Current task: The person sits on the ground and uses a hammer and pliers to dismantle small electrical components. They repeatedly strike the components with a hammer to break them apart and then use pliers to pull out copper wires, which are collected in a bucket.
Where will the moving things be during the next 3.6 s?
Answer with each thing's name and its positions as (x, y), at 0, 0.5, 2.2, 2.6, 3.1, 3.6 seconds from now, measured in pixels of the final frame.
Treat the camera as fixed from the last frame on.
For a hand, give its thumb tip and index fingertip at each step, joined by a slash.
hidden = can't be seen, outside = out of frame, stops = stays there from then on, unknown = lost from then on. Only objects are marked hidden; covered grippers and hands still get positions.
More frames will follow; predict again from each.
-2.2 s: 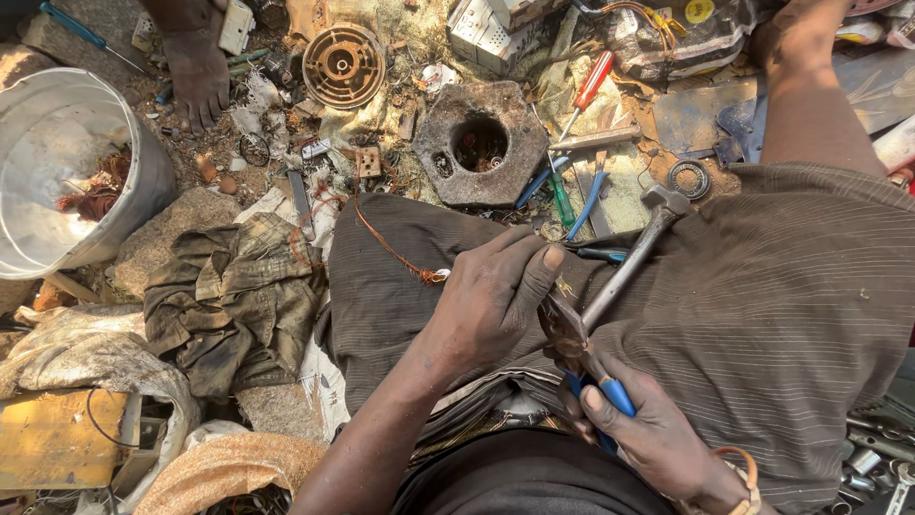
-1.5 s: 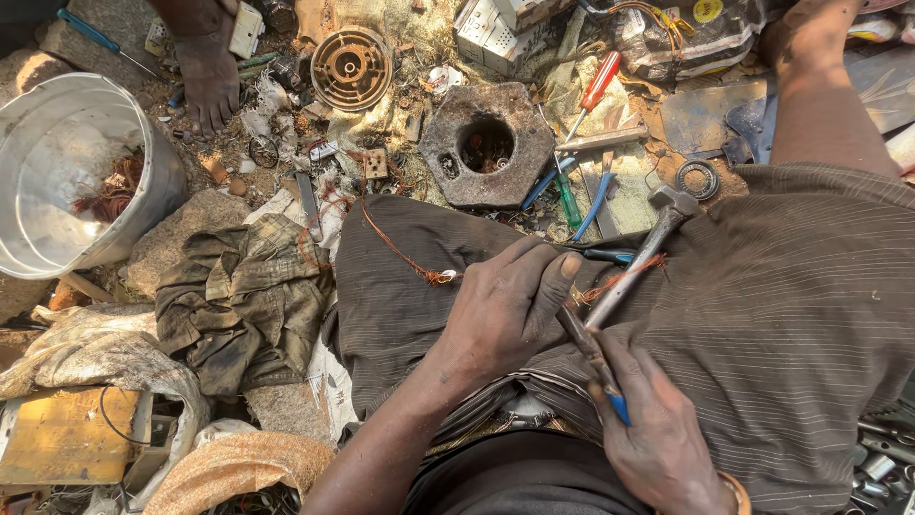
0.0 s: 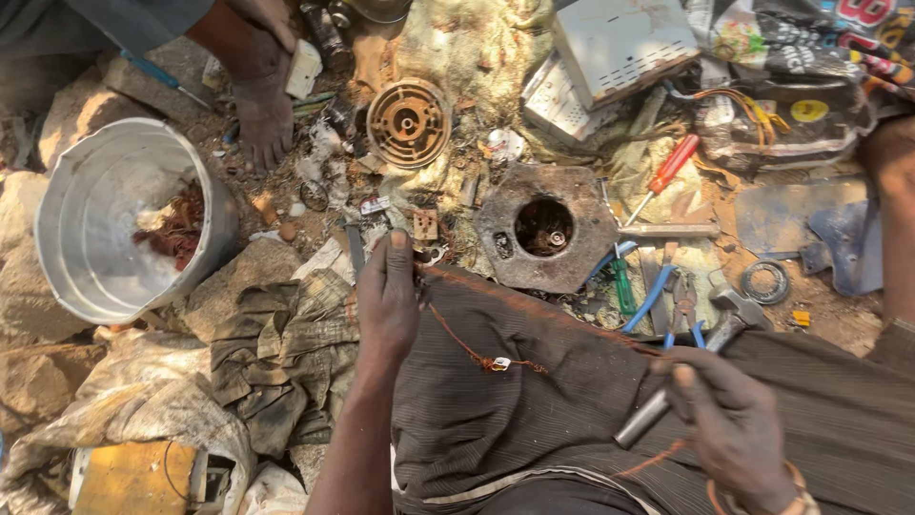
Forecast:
small dark coil component: (417, 275) (409, 281) (435, 325) (482, 341) (383, 301) (448, 327)
bundle of copper wire: (558, 318) hidden (849, 467) (529, 378) (646, 389) (782, 402)
left hand: (400, 242)/(422, 270) (394, 246)/(411, 277) (422, 277)/(441, 305) (476, 294)/(489, 310) (353, 248)/(391, 262) (435, 278)/(456, 307)
right hand: (688, 377)/(669, 363) (800, 318)/(809, 284) (866, 394)/outside (506, 358)/(496, 325) unknown

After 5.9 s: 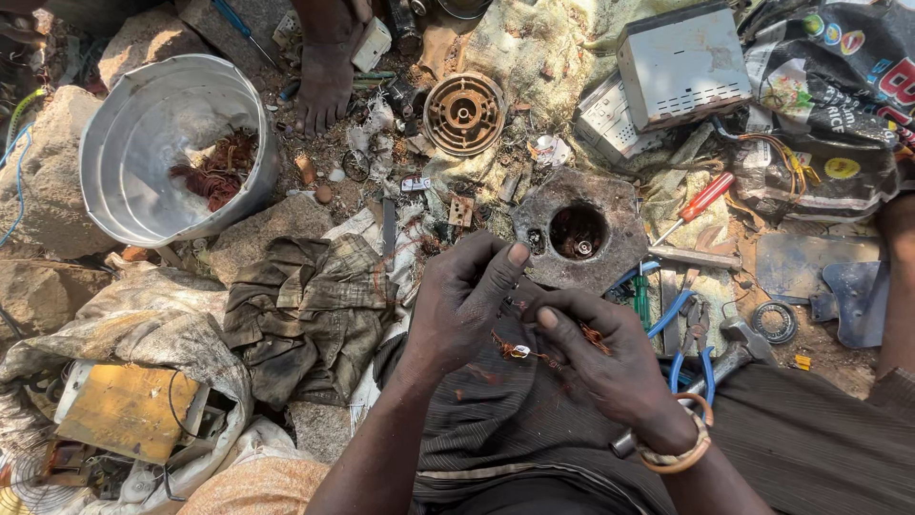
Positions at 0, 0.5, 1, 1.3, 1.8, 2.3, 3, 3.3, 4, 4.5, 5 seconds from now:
small dark coil component: (513, 302) (457, 257) (485, 288) (525, 312) (470, 266) (507, 265) (407, 287) hidden hidden hidden hidden
bundle of copper wire: (590, 339) (584, 343) (578, 346) (573, 349) (694, 395) (829, 446) (505, 345) (599, 363) (639, 424) (848, 458) (823, 445)
twisted copper strand with white tag: (505, 346) (505, 346) (505, 346) (505, 346) (505, 346) (505, 346) (505, 346) (536, 314) (558, 330) (584, 335) (597, 353)
left hand: (518, 252)/(513, 277) (448, 208)/(466, 236) (494, 238)/(495, 269) (546, 267)/(534, 278) (468, 215)/(488, 236) (504, 222)/(520, 260) (401, 251)/(420, 272) (509, 380)/(483, 370) (615, 424)/(606, 398) (663, 448)/(652, 430) (669, 451)/(647, 429)

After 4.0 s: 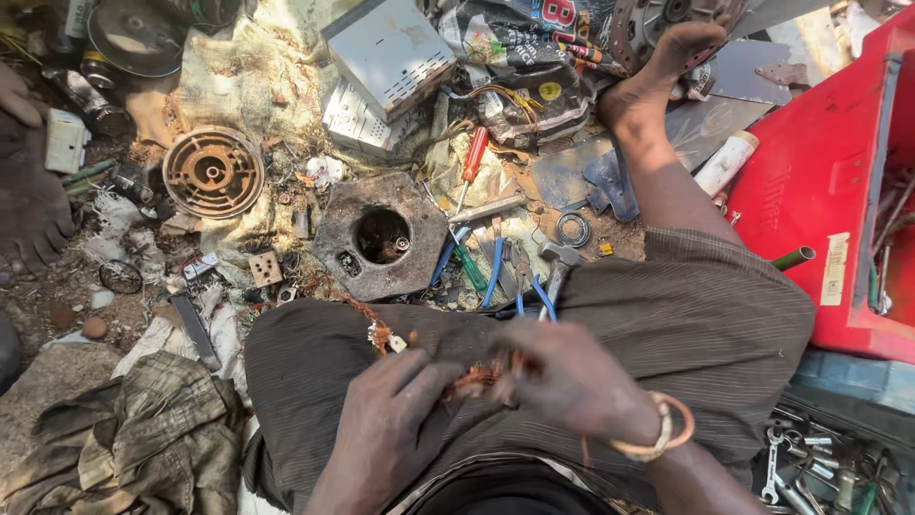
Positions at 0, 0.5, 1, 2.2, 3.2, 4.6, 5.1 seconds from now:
bundle of copper wire: (489, 376) (631, 316) (614, 315) (527, 388) (490, 360) (490, 304) (379, 357)
twisted copper strand with white tag: (383, 335) (413, 325) (431, 332) (410, 301) hidden hidden hidden
left hand: (465, 391)/(450, 372) (522, 381)/(511, 369) (529, 380)/(510, 370) (484, 351)/(473, 332) (482, 297)/(477, 279) (471, 342)/(481, 363) (354, 326)/(373, 314)
right hand: (505, 370)/(494, 347) (569, 354)/(568, 322) (537, 348)/(546, 307) (500, 415)/(504, 403) (531, 290)/(462, 280) (504, 322)/(509, 300) (463, 377)/(455, 351)

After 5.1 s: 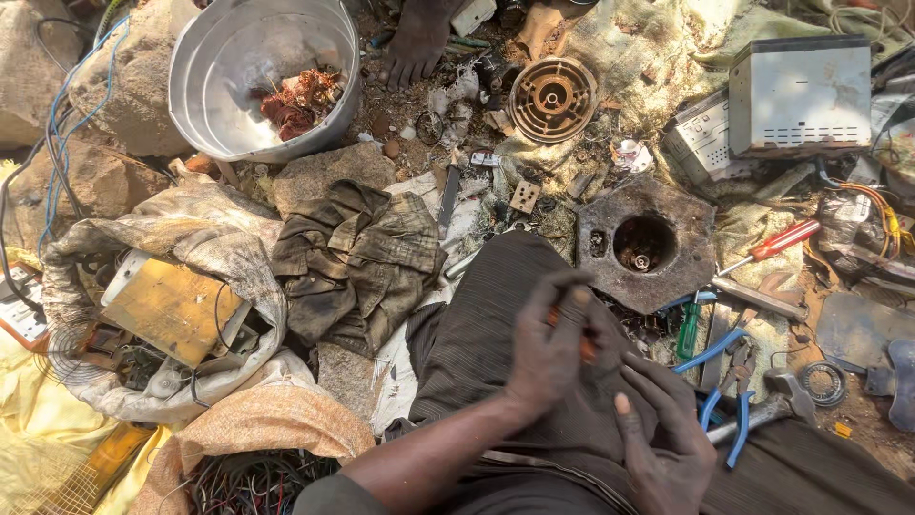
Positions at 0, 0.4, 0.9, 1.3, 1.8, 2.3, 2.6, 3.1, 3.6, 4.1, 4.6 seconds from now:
small circuit board with yellow coil: hidden hidden hidden (659, 321) (757, 375) (745, 380) (749, 381) (762, 387) (733, 380) (744, 383) (751, 382)
right hand: (622, 402)/(632, 375) (737, 375)/(745, 358) (866, 407)/(877, 398) (797, 377)/(803, 364) (765, 395)/(796, 356) (760, 394)/(770, 367) (745, 401)/(769, 375) (772, 401)/(795, 380) (731, 398)/(757, 373) (743, 400)/(761, 374) (758, 393)/(779, 371)

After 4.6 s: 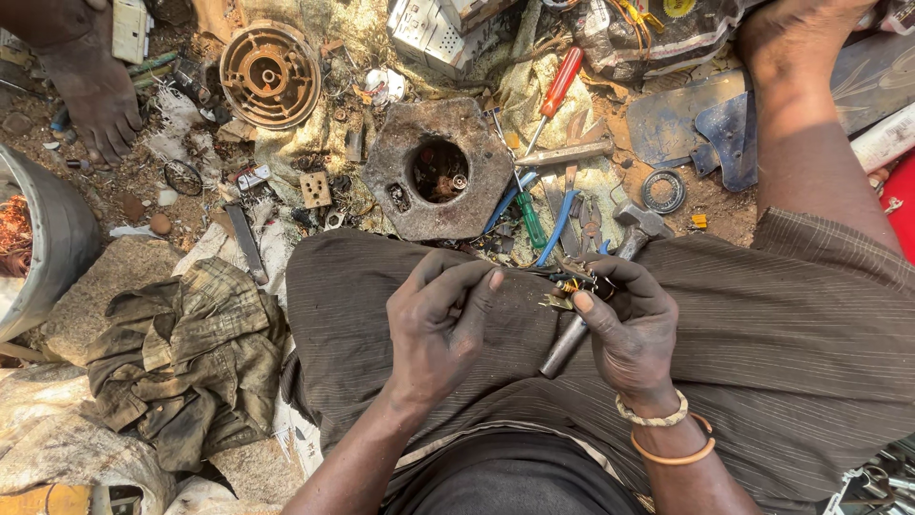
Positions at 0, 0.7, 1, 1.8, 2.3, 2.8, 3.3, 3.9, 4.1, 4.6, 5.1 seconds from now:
left hand: (505, 278)/(502, 270) (146, 232)/(152, 246) unknown

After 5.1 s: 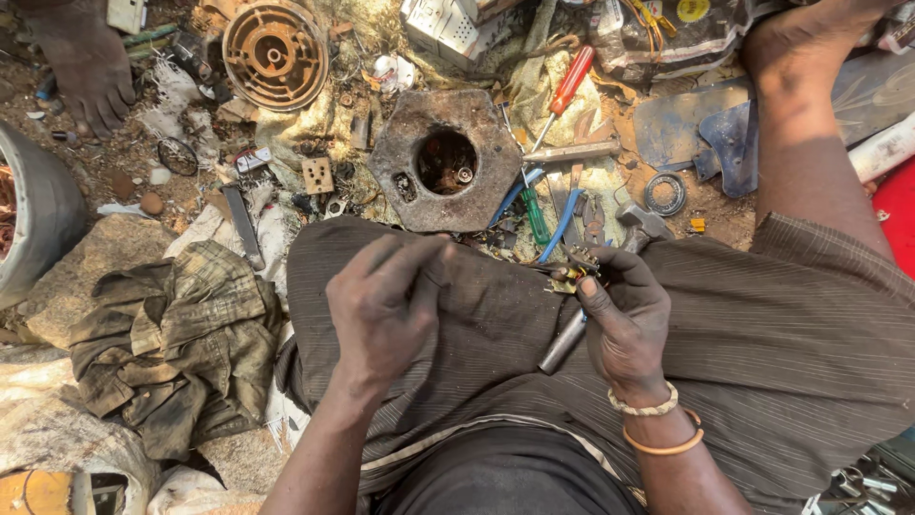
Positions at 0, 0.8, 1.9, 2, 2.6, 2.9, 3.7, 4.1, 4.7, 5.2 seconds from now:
small circuit board with yellow coil: (575, 273) (583, 276) (579, 271) (576, 274) (596, 268) (590, 267) (575, 282) (581, 273) (569, 269) (579, 276)
left hand: (442, 259)/(440, 253) (562, 293)/(548, 262) (531, 285)/(540, 272) (526, 277)/(531, 265) (386, 227)/(389, 220) (285, 209)/(282, 211) (548, 293)/(540, 281) (534, 268)/(527, 277) (501, 238)/(513, 244) (509, 238)/(506, 238)
right hand: (589, 286)/(598, 256) (595, 287)/(606, 256) (586, 287)/(597, 256) (591, 285)/(603, 255) (605, 275)/(618, 248) (597, 283)/(609, 254) (583, 290)/(596, 261) stops

